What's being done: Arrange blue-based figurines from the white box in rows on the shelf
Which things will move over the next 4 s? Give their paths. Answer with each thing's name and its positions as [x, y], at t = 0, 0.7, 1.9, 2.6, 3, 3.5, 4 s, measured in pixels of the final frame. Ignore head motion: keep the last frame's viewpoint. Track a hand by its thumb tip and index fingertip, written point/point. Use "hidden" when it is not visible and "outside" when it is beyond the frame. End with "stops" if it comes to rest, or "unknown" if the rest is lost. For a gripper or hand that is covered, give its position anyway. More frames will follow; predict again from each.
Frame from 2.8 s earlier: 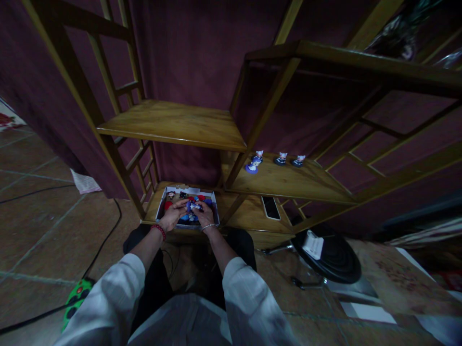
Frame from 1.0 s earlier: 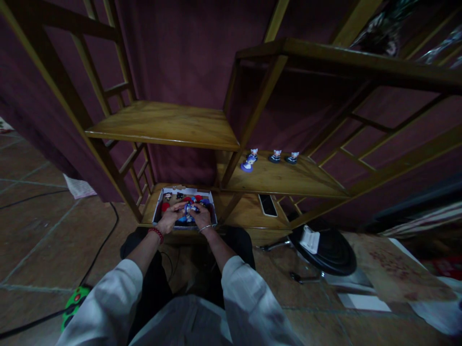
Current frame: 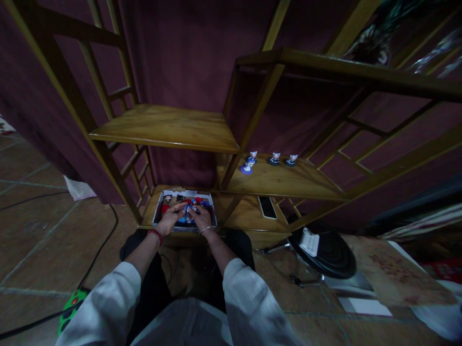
white figurine with blue hat and base: [191, 209] [201, 205] [212, 223] [214, 230] [209, 226] [212, 226] [206, 220]
left hand: [188, 212]/[189, 204] [195, 209]/[195, 197] [204, 232]/[205, 213] [206, 236]/[209, 219] [201, 231]/[204, 214] [206, 231]/[207, 216] [200, 226]/[201, 212]
right hand: [190, 209]/[190, 207] [200, 207]/[200, 202] [210, 227]/[210, 218] [214, 232]/[213, 226] [207, 228]/[208, 222] [211, 227]/[211, 223] [204, 221]/[204, 217]

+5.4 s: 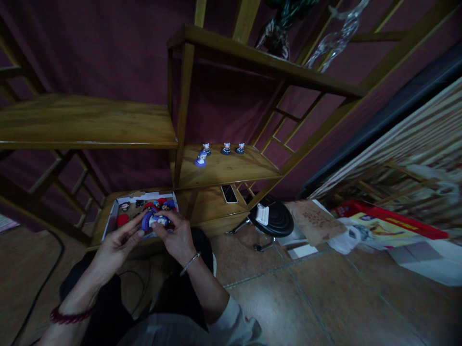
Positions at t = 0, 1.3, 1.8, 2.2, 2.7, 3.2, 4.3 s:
left hand: [147, 232]/[147, 210] [141, 233]/[145, 216] [140, 236]/[144, 217] [138, 237]/[143, 218] [139, 234]/[142, 214] [140, 232]/[143, 214] [138, 229]/[142, 213]
right hand: [154, 224]/[153, 214] [148, 227]/[148, 220] [147, 228]/[149, 220] [143, 228]/[145, 223] [146, 227]/[147, 218] [147, 227]/[146, 220] [147, 225]/[149, 214]

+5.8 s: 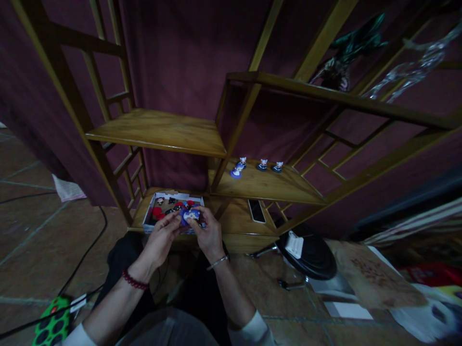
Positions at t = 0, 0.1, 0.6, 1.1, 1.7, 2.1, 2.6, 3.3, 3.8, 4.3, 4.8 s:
white figurine with blue hat and base: [191, 216] [191, 217] [189, 215] [191, 214] [202, 215] [213, 214] [218, 214] [224, 213] [241, 207] [252, 201] [262, 193]
left hand: [183, 217]/[185, 212] [182, 215]/[184, 213] [185, 217]/[183, 215] [190, 216]/[188, 212] [201, 216]/[198, 210] [212, 220]/[210, 212] [220, 225]/[218, 212] [223, 222]/[220, 208] [238, 216]/[236, 209] [242, 209]/[246, 201] [252, 205]/[257, 197]
right hand: [190, 219]/[192, 210] [190, 219]/[193, 209] [189, 221]/[191, 208] [194, 220]/[193, 212] [200, 224]/[202, 213] [211, 224]/[213, 212] [217, 224]/[219, 212] [223, 223]/[225, 210] [240, 217]/[240, 206] [252, 211]/[252, 201] [261, 202]/[260, 195]

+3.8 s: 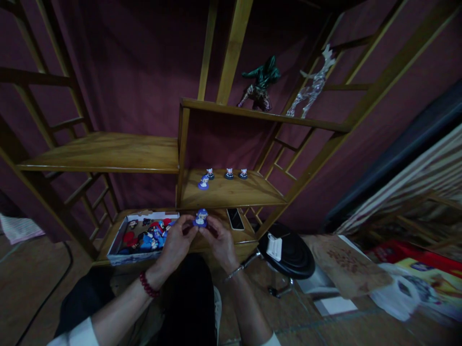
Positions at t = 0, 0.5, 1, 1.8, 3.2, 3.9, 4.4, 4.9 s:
white figurine with blue hat and base: [201, 218] [212, 211] [221, 201] [225, 185] [223, 183] stops
left hand: [199, 227]/[197, 221] [203, 219]/[207, 211] [212, 214]/[217, 205] [223, 205]/[226, 192] [228, 200]/[224, 191] stops
right hand: [200, 228]/[202, 217] [212, 220]/[212, 211] [221, 210]/[221, 203] [226, 193]/[225, 187] [224, 189]/[222, 183] stops

